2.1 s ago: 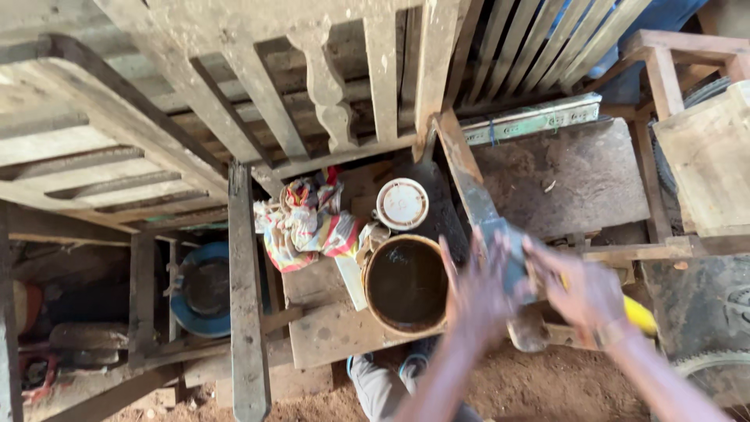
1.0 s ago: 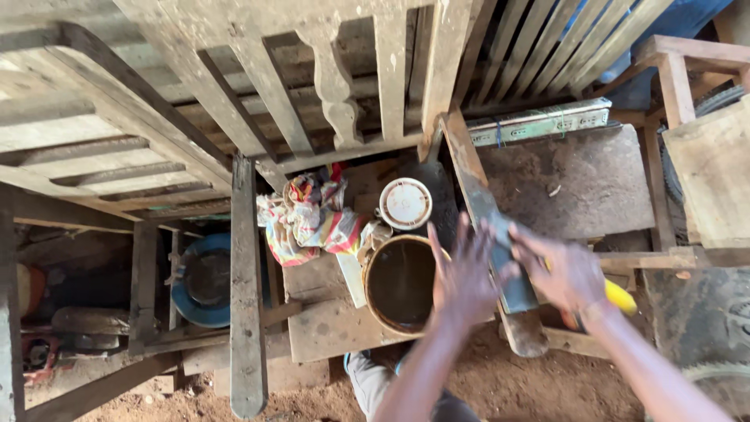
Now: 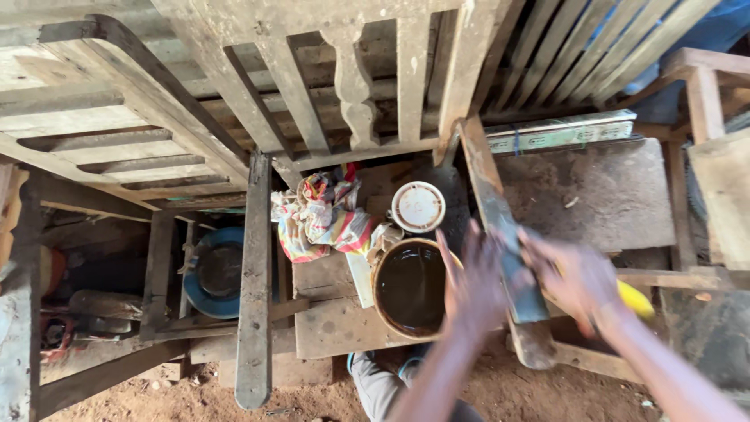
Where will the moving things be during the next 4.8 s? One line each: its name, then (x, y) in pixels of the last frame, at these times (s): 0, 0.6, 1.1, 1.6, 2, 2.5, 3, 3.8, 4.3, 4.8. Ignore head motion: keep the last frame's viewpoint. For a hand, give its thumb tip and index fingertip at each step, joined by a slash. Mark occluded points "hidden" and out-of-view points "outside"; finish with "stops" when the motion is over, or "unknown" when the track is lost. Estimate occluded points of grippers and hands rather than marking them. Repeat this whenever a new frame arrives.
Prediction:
wide chisel with yellow and black handle: (560, 271) (593, 309) (599, 304) (589, 299) (592, 341) (583, 319) (565, 271) (583, 351) (588, 347) (575, 307)
left hand: (533, 276)/(503, 233) (541, 319)/(517, 268) (544, 316)/(523, 266) (543, 299)/(514, 251) (549, 333)/(520, 282) (543, 317)/(515, 267) (528, 270)/(502, 229) (545, 328)/(516, 282) (544, 331)/(523, 284) (533, 299)/(510, 254)
right hand: (526, 259)/(522, 236) (568, 281)/(569, 302) (560, 292)/(554, 265) (554, 297)/(535, 270) (556, 329)/(540, 294) (545, 312)/(533, 289) (531, 273)/(521, 255) (548, 328)/(535, 296) (549, 326)/(541, 297) (540, 298)/(527, 277)

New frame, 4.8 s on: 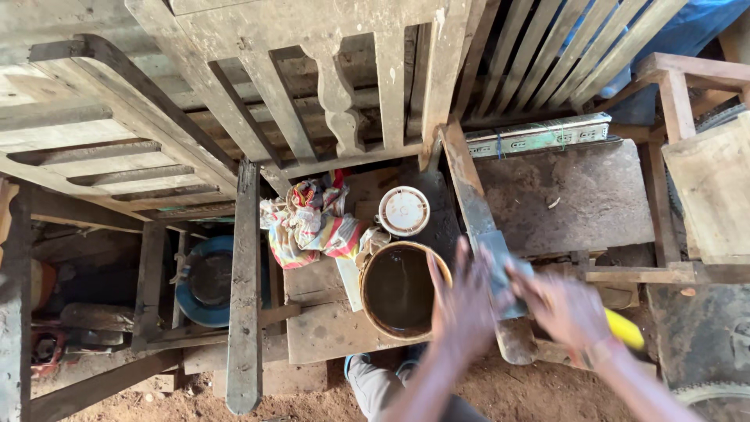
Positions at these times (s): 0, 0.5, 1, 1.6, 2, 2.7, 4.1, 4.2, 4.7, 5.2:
wide chisel with yellow and black handle: (553, 300) (537, 262) (518, 246) (514, 231) (513, 314) (557, 334) (543, 313) (550, 358) (544, 324) (529, 292)
left hand: (512, 293)/(490, 250) (501, 260)/(480, 223) (488, 249)/(468, 213) (469, 242)/(455, 210) (404, 276)/(394, 274) (507, 317)/(512, 282) (514, 299)/(505, 269) (519, 329)/(512, 296) (513, 313)/(499, 278) (498, 284)/(489, 260)
right hand: (522, 292)/(510, 274) (508, 259)/(503, 249) (497, 247)/(493, 236) (490, 230)/(485, 212) (523, 266)/(509, 281) (544, 335)/(526, 289) (569, 338)/(561, 324) (573, 379)/(566, 360) (568, 351)/(559, 330) (557, 321)/(546, 302)

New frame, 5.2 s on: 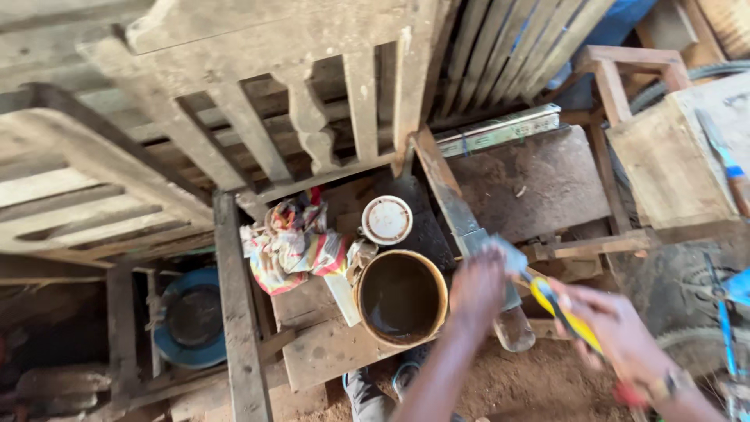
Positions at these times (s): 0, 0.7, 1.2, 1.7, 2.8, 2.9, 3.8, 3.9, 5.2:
wide chisel with yellow and black handle: (540, 290) (572, 354) (554, 320) (547, 294) (523, 291) (525, 321) (524, 300) (520, 298) (525, 314)
left hand: (509, 285)/(497, 262) (532, 331)/(517, 293) (522, 320)/(520, 304) (504, 285)/(510, 274) (491, 282)/(490, 260) (494, 309)/(495, 281) (489, 291)/(491, 277) (493, 282)/(490, 262) (504, 313)/(487, 281)
right hand: (572, 314)/(556, 297) (592, 361)/(579, 338) (583, 343)/(572, 323) (573, 314)/(561, 298) (545, 308)/(534, 293) (548, 343)/(537, 326) (544, 315)/(535, 301) (542, 312)/(534, 298) (553, 341)/(541, 326)

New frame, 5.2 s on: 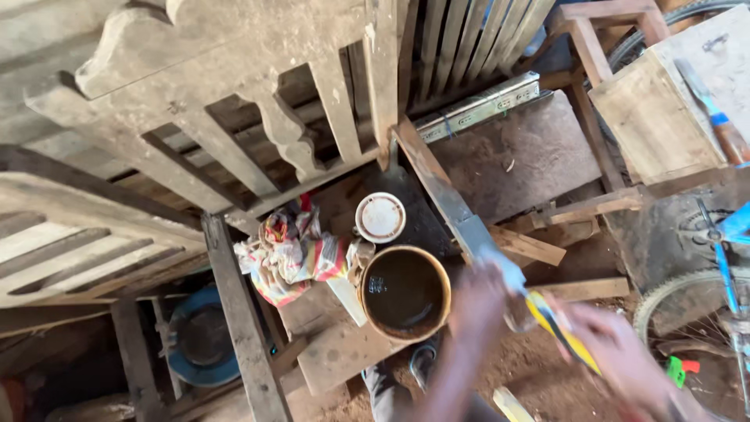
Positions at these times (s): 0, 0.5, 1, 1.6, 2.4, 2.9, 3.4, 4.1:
wide chisel with yellow and black handle: (537, 305) (531, 278) (547, 277) (553, 290) (562, 324) (529, 294) (548, 284) (570, 323)
left hand: (516, 305)/(495, 275) (496, 277)/(490, 249) (507, 274)/(504, 241) (517, 276)/(509, 255) (519, 307)/(514, 273) (502, 296)/(495, 258) (521, 268)/(508, 245) (532, 310)/(521, 282)
right hand: (568, 330)/(555, 314) (558, 295)/(545, 284) (572, 285)/(558, 273) (575, 297)/(563, 285) (578, 331)/(563, 310) (553, 308)/(541, 291) (571, 293)/(557, 283) (599, 340)/(582, 318)

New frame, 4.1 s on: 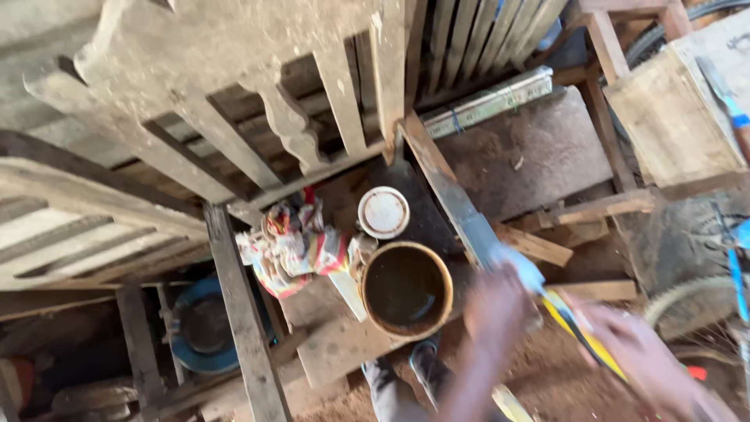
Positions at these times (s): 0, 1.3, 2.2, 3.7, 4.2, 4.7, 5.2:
wide chisel with yellow and black handle: (555, 308) (599, 334) (562, 270) (593, 327) (603, 347) (576, 317) (544, 268)
left hand: (518, 296)/(508, 267) (552, 303)/(536, 271) (530, 264)/(519, 242) (549, 317)/(538, 276) (556, 320)/(547, 289) (530, 314)/(530, 292) (509, 277)/(501, 253)
right hand: (583, 325)/(567, 303) (603, 315)/(585, 297) (590, 282)/(573, 268) (605, 331)/(592, 308) (617, 356)/(599, 329) (596, 330)/(579, 307) (570, 287)/(556, 271)

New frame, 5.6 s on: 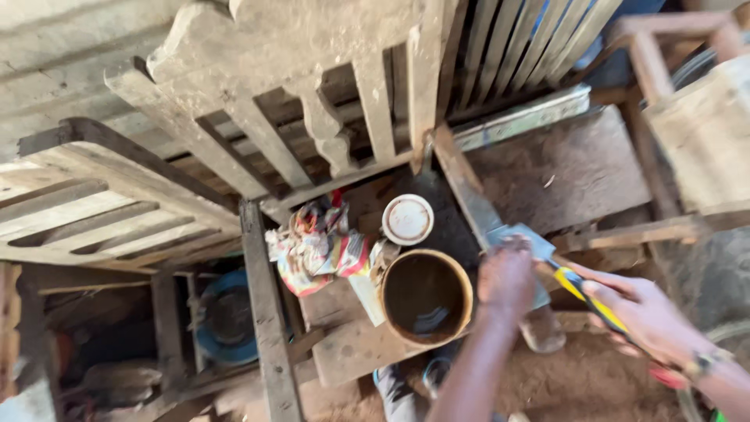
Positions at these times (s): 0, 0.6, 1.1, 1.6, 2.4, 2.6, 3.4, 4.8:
wide chisel with yellow and black handle: (567, 278) (569, 289) (589, 324) (598, 371) (547, 302) (549, 332) (586, 353) (537, 295)
left hand: (531, 281)/(523, 261) (527, 279)/(522, 262) (542, 305)/(537, 288) (557, 347)/(540, 308) (500, 287)/(500, 277) (514, 321)/(508, 310) (540, 334)/(532, 315) (495, 283)/(497, 272)
right hand: (592, 298)/(577, 283) (592, 304)/(579, 289) (611, 331)/(597, 310) (606, 369)/(590, 342) (561, 308)/(547, 295) (574, 348)/(557, 322) (604, 353)/(585, 335) (559, 299)/(545, 285)

